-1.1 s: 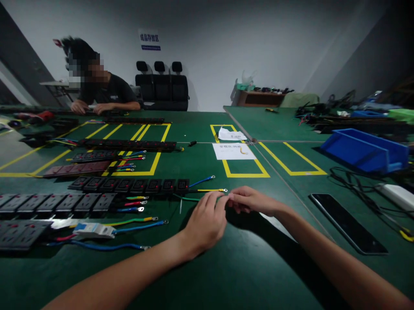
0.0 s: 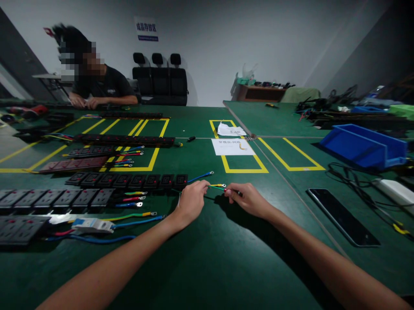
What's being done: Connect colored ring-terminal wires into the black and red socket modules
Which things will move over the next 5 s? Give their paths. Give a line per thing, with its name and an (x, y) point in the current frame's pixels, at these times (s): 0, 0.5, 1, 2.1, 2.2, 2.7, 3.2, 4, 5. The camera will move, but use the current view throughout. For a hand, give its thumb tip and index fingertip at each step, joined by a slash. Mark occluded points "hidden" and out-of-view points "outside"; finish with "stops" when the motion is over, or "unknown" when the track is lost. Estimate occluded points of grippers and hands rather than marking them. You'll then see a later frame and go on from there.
green wire with red-sleeved ring terminal: (213, 196) (212, 192) (204, 190) (205, 190) (205, 190) (204, 191) (208, 190) stops
left hand: (205, 188)/(212, 189) (206, 193)/(216, 186) (219, 216)/(220, 214) (214, 204)/(214, 191) (214, 204)/(214, 191) (215, 207)/(218, 197) (204, 180)/(204, 180) (201, 183)/(201, 184) (202, 186)/(202, 188)
right hand: (225, 191)/(227, 200) (226, 188)/(230, 196) (225, 188)/(227, 193) (233, 191)/(227, 192) (233, 191)/(227, 193) (233, 189)/(226, 189) (229, 186)/(225, 188) (228, 186)/(225, 182) (221, 181)/(218, 182)

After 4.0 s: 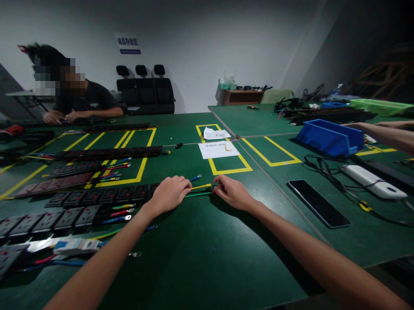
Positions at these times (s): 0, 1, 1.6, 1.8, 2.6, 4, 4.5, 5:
blue ring-terminal wire: (193, 179) (193, 179) (193, 179) (193, 179) (193, 179) (193, 179) (186, 184) (186, 189)
yellow ring-terminal wire: (202, 187) (195, 190) (202, 188) (202, 189) (199, 187) (192, 188) stops
left hand: (190, 189)/(190, 190) (191, 192)/(192, 193) (190, 191)/(191, 193) (190, 191)/(191, 193) (190, 189)/(190, 191) (178, 193)/(177, 187) stops
right hand: (216, 188)/(213, 185) (208, 185)/(206, 186) (211, 185)/(213, 190) (212, 186)/(213, 190) (210, 185)/(209, 186) (208, 179)/(205, 177) (196, 181)/(197, 182) (196, 190)/(197, 191)

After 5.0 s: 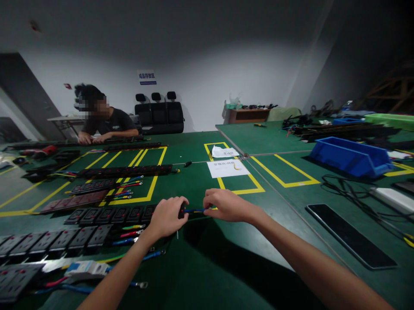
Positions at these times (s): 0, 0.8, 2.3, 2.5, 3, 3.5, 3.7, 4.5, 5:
blue ring-terminal wire: (197, 211) (193, 212) (193, 211) (196, 210) (201, 209) (203, 207) (203, 204) (207, 205) (206, 207)
left hand: (187, 214)/(188, 206) (186, 214)/(187, 207) (187, 216)/(188, 206) (186, 219)/(188, 203) (188, 216)/(191, 201) (197, 209)/(198, 211) stops
right hand: (207, 211)/(208, 213) (202, 207)/(198, 212) (202, 209)/(195, 213) (202, 207)/(197, 210) (211, 209)/(208, 206) (209, 205)/(207, 204) (208, 203)/(207, 202) (210, 201)/(216, 206) (212, 206)/(213, 208)

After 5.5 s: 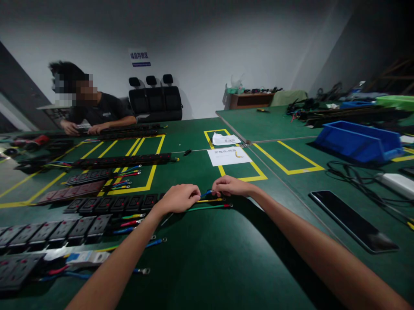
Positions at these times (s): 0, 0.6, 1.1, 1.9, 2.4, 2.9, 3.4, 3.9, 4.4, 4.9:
right hand: (213, 191)/(214, 195) (212, 195)/(215, 198) (210, 194)/(215, 197) (211, 194)/(215, 197) (211, 194)/(215, 197) (211, 192)/(214, 196) (211, 192)/(214, 196) (213, 193)/(213, 195) (209, 189)/(210, 189) (203, 189)/(207, 190)

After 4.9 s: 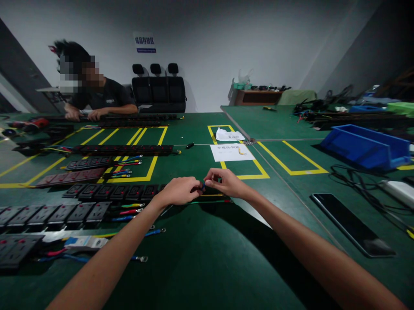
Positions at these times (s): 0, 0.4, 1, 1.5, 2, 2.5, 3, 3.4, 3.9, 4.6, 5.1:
blue ring-terminal wire: (203, 184) (205, 186) (207, 189) (207, 192) (207, 187) (207, 191) stops
left hand: (199, 192)/(199, 193) (199, 193)/(202, 195) (200, 191)/(203, 192) (200, 191)/(202, 192) (201, 185)/(200, 193) (204, 185)/(197, 194) (204, 184)/(197, 194) (204, 183)/(199, 192) (202, 192)/(200, 191) stops
right hand: (204, 183)/(208, 185) (208, 183)/(208, 184) (213, 189)/(215, 189) (215, 192)/(215, 190) (211, 185)/(215, 189) (214, 190)/(214, 189) (214, 192)/(216, 189) (214, 184)/(218, 184) (223, 170)/(228, 172) stops

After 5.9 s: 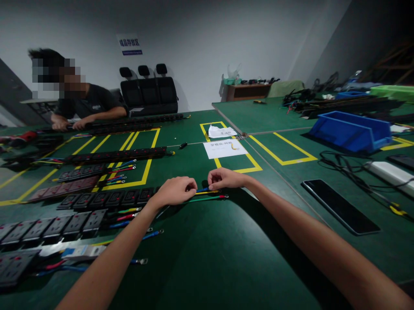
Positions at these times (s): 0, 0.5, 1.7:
right hand: (210, 191)/(211, 186) (209, 191)/(210, 189) (210, 176)/(213, 178)

